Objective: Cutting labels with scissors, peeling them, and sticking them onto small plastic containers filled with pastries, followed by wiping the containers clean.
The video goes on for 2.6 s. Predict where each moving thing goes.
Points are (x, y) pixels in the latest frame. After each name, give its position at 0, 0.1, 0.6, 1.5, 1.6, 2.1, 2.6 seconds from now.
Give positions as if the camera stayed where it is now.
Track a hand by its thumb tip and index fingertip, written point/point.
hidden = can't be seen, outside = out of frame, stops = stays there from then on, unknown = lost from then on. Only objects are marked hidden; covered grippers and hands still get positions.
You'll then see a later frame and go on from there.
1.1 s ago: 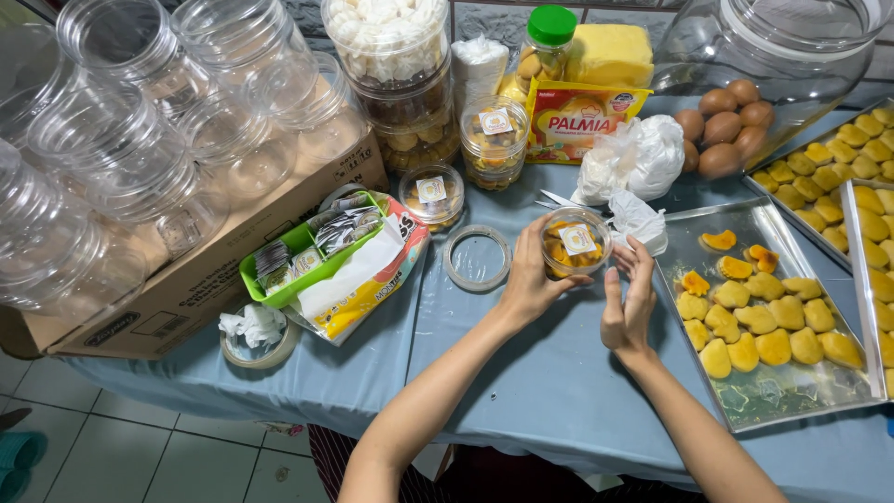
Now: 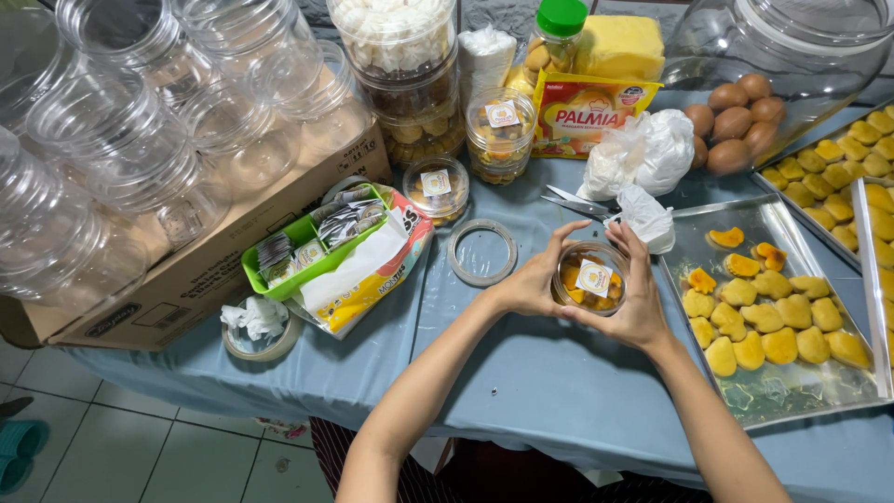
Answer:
small round labeled pastry container: (591, 279) (591, 277) (596, 262) (601, 266) stops
left hand: (583, 317)/(591, 218) (583, 315)/(589, 220) (594, 304)/(587, 216) stops
right hand: (563, 314)/(624, 224) (560, 306)/(620, 225) (565, 280)/(628, 222) stops

